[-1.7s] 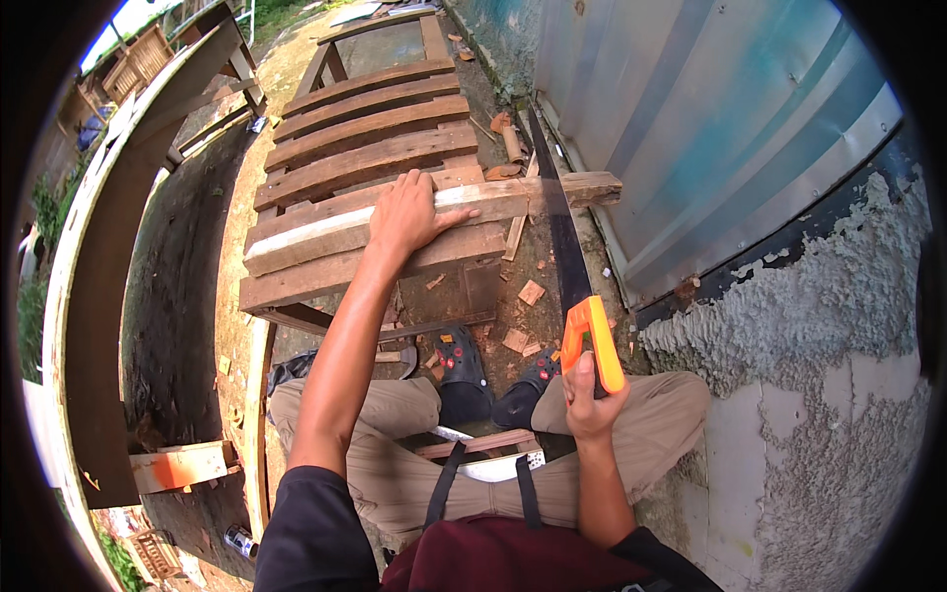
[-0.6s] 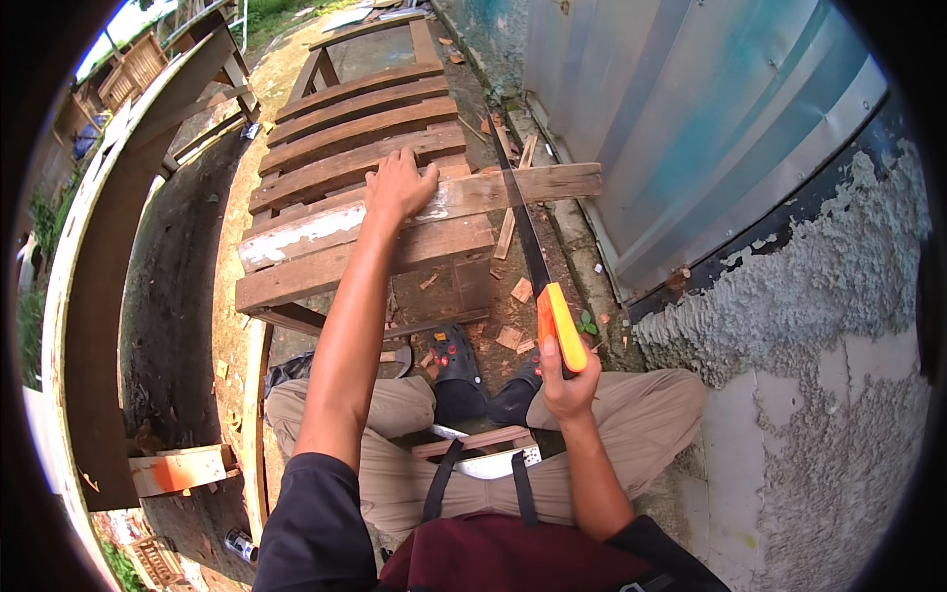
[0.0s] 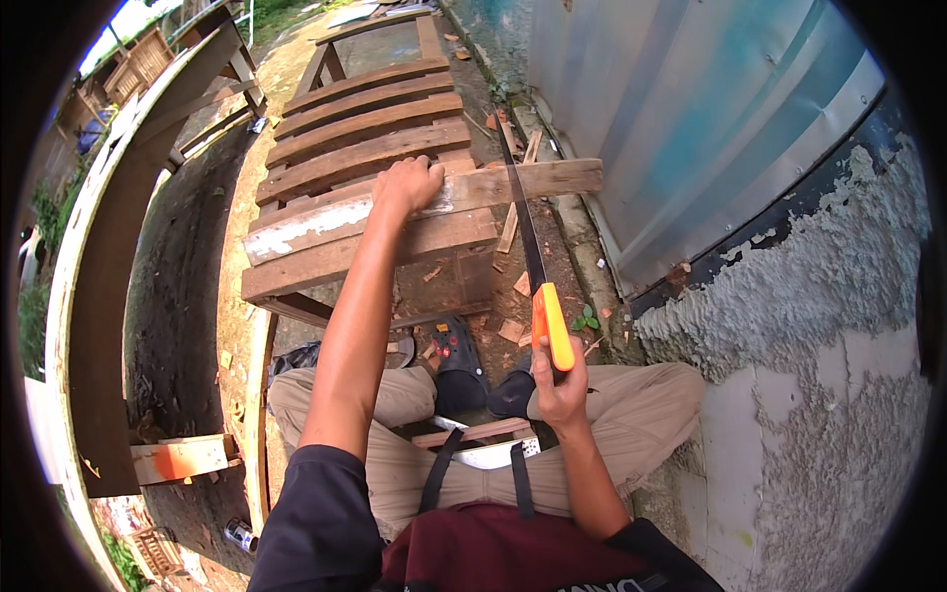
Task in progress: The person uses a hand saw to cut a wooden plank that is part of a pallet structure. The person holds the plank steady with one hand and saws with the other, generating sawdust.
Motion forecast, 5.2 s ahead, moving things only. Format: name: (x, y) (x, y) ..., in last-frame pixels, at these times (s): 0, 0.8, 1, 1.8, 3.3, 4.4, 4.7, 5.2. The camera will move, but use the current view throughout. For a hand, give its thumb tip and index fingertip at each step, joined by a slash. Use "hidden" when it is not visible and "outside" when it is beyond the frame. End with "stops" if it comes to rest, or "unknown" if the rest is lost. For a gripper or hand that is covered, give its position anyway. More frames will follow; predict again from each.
hand saw with orange handle: (545, 292) (535, 172) (552, 285) (565, 348) (512, 147) (529, 224) (564, 329) (527, 173)
left hand: (439, 169)/(425, 170) (458, 159)/(428, 170) (449, 165)/(424, 174) (440, 162)/(418, 175) (444, 150)/(419, 164) (443, 147)/(421, 166) (465, 148)/(439, 159) (461, 156)/(432, 166)
right hand: (537, 353)/(542, 335) (535, 216)/(539, 232) (547, 332)/(549, 331) (562, 381)/(561, 377) (505, 187)/(509, 208) (530, 279)/(534, 294) (553, 382)/(554, 396) (525, 230)/(527, 251)

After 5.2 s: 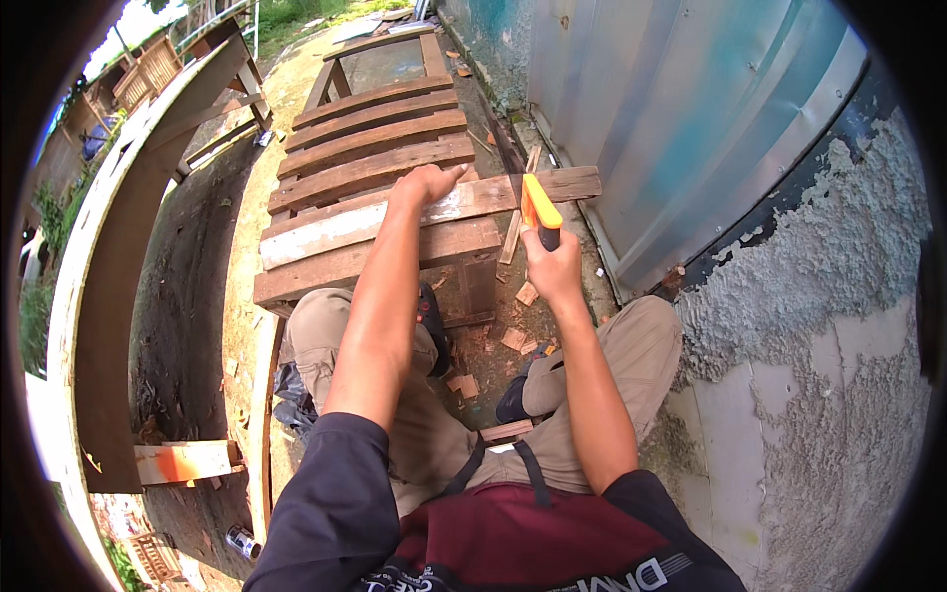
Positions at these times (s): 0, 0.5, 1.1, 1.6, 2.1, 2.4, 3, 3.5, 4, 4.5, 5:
hand saw with orange handle: (528, 185) (569, 316) (571, 329) (560, 294) (584, 306) (567, 312) (551, 306) (567, 348) (537, 247) (535, 230) (564, 357)
left hand: (466, 171)/(439, 180) (461, 184)/(438, 183) (460, 181)/(437, 178) (462, 174)/(432, 174) (483, 225)/(443, 206) (475, 217)/(441, 196) (474, 192)/(449, 180) (450, 174)/(419, 183) (449, 174)/(425, 183) (444, 165)/(419, 179) (445, 177)/(419, 188)
right hand: (527, 238)/(529, 259) (556, 359)/(556, 377) (556, 364)/(554, 379) (550, 328)/(549, 337) (562, 345)/(564, 354) (550, 352)/(551, 363) (538, 351)/(538, 358) (557, 396)/(557, 412) (535, 295)/(539, 317) (533, 281)/(534, 299) (551, 394)/(549, 406)

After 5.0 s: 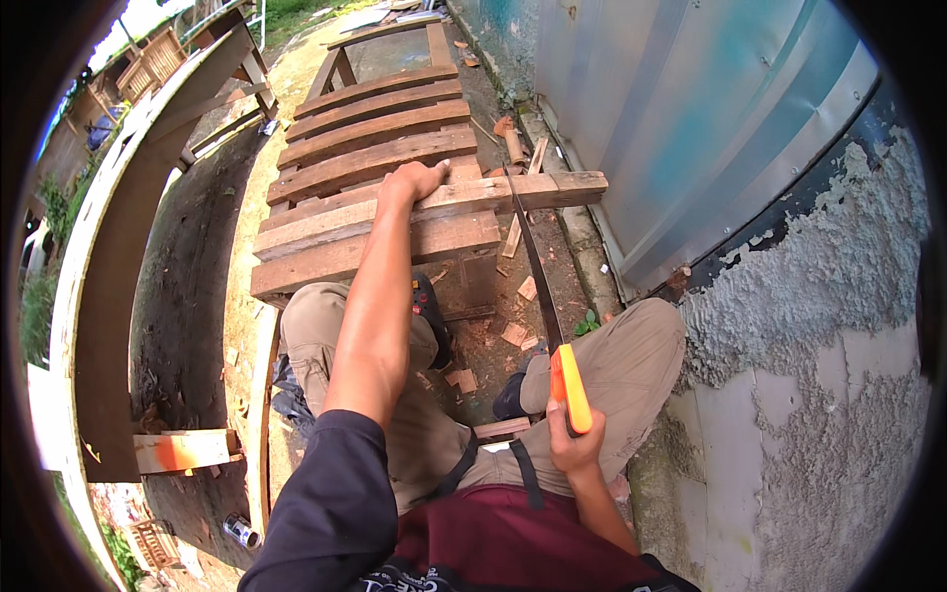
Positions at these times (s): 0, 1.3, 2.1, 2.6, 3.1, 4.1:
hand saw with orange handle: (562, 354) (569, 351) (531, 244) (568, 379) (531, 217) (558, 340)
left hand: (446, 164)/(420, 175) (448, 163)/(424, 174) (446, 157)/(421, 172) (446, 163)/(421, 176) (450, 159)/(421, 173) (470, 212)/(442, 183)
right hand: (548, 391)/(545, 403) (551, 398)/(552, 410) (528, 295)/(529, 314) (555, 419)/(555, 431) (524, 259)/(526, 268) (544, 379)/(546, 388)

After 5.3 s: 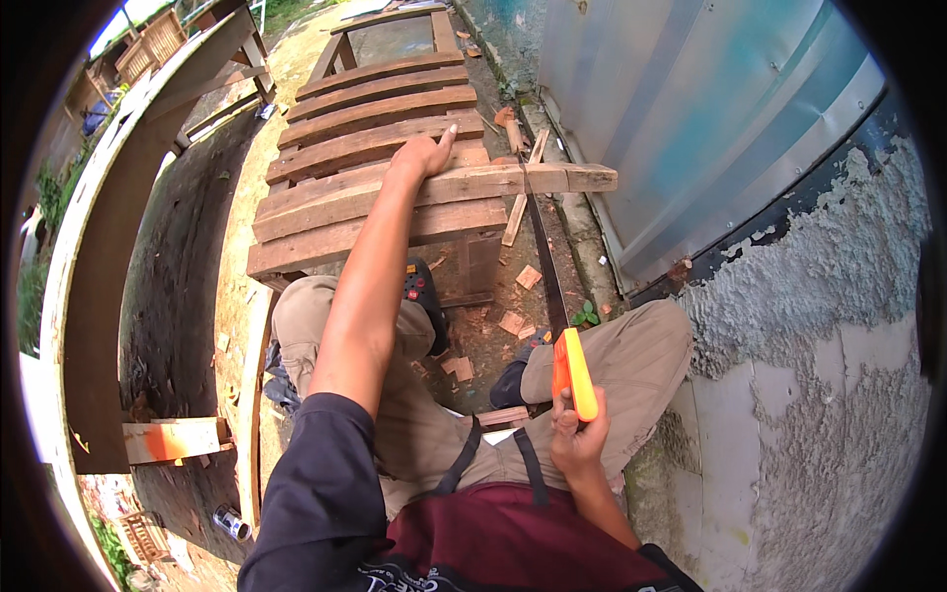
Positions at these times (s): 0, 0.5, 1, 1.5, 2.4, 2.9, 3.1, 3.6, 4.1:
hand saw with orange handle: (568, 337) (576, 321) (549, 190) (567, 254) (543, 175) (557, 202) (545, 196) (544, 180) (578, 363)
left hand: (467, 130)/(434, 150) (487, 149)/(449, 150) (468, 158)/(448, 151) (466, 160)/(447, 154) (468, 157)/(449, 153) (468, 160)/(449, 156) (465, 154)/(446, 151) (467, 160)/(448, 156) (467, 166)/(445, 161)
right hand: (562, 412)/(566, 393) (561, 386)/(565, 391) (546, 232)/(546, 240) (565, 299)/(563, 305) (541, 214)/(542, 222) (552, 252)/(552, 257) (540, 244)/(544, 253) (547, 229)/(548, 237) (570, 401)/(571, 387)

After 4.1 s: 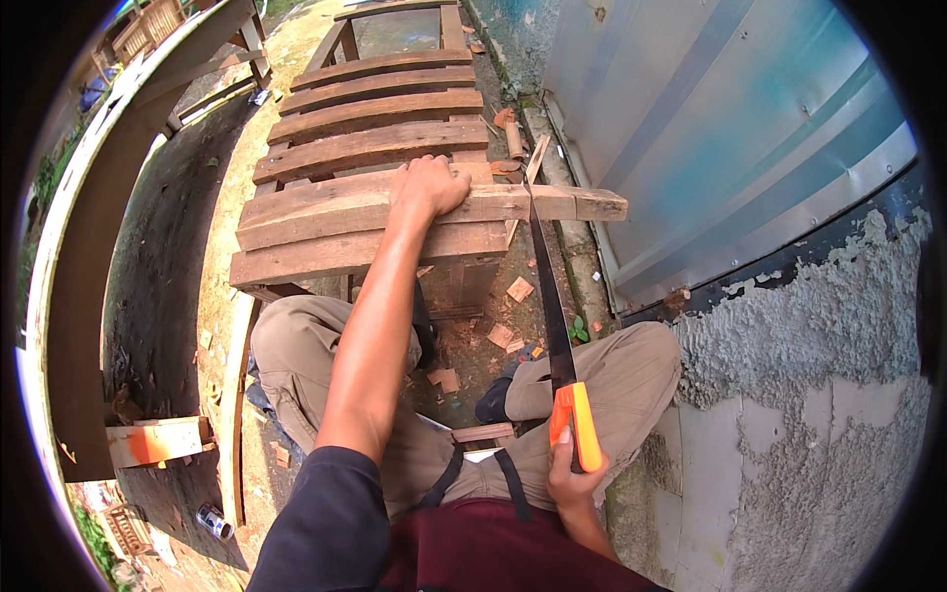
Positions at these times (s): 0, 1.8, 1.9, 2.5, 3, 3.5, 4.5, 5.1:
hand saw with orange handle: (570, 392) (546, 279) (568, 400) (560, 332) (552, 194) (573, 325) (559, 398) (541, 237)
right hand: (560, 431)/(561, 416) (542, 324)/(542, 326) (556, 436)/(555, 432) (552, 381)/(550, 381) (544, 239)/(544, 255) (560, 363)/(555, 367) (549, 436)/(548, 446) (526, 291)/(526, 303)

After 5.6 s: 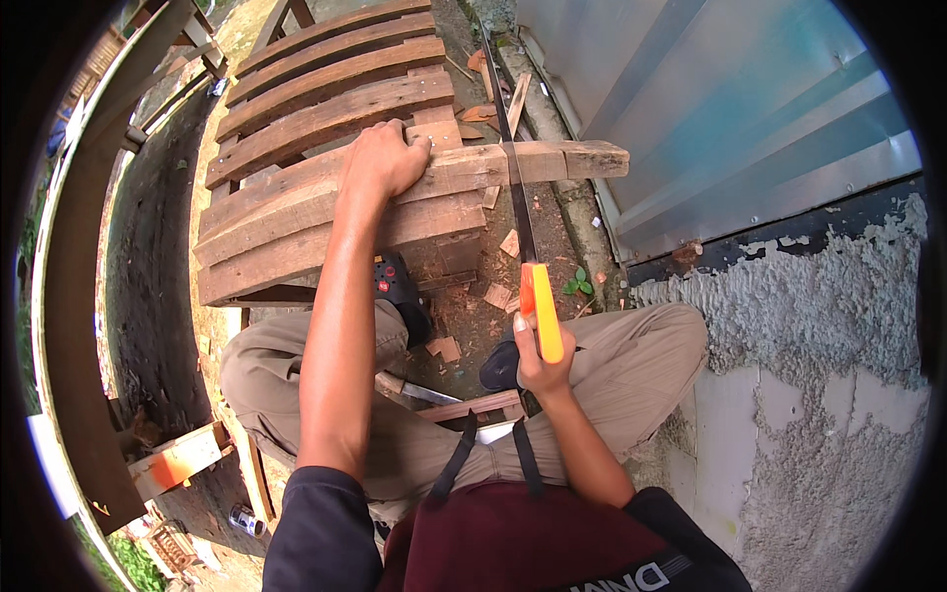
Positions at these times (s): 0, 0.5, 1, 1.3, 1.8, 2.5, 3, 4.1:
hand saw with orange handle: (534, 272) (538, 284) (541, 384) (522, 203) (558, 396) (518, 195) (520, 217) (547, 302)
right hand: (519, 327)/(522, 336) (528, 338)/(528, 341) (532, 423)/(536, 419) (521, 283)/(524, 293) (551, 435)/(551, 444) (507, 254)/(507, 261) (511, 268)/(512, 275) (535, 360)/(535, 364)

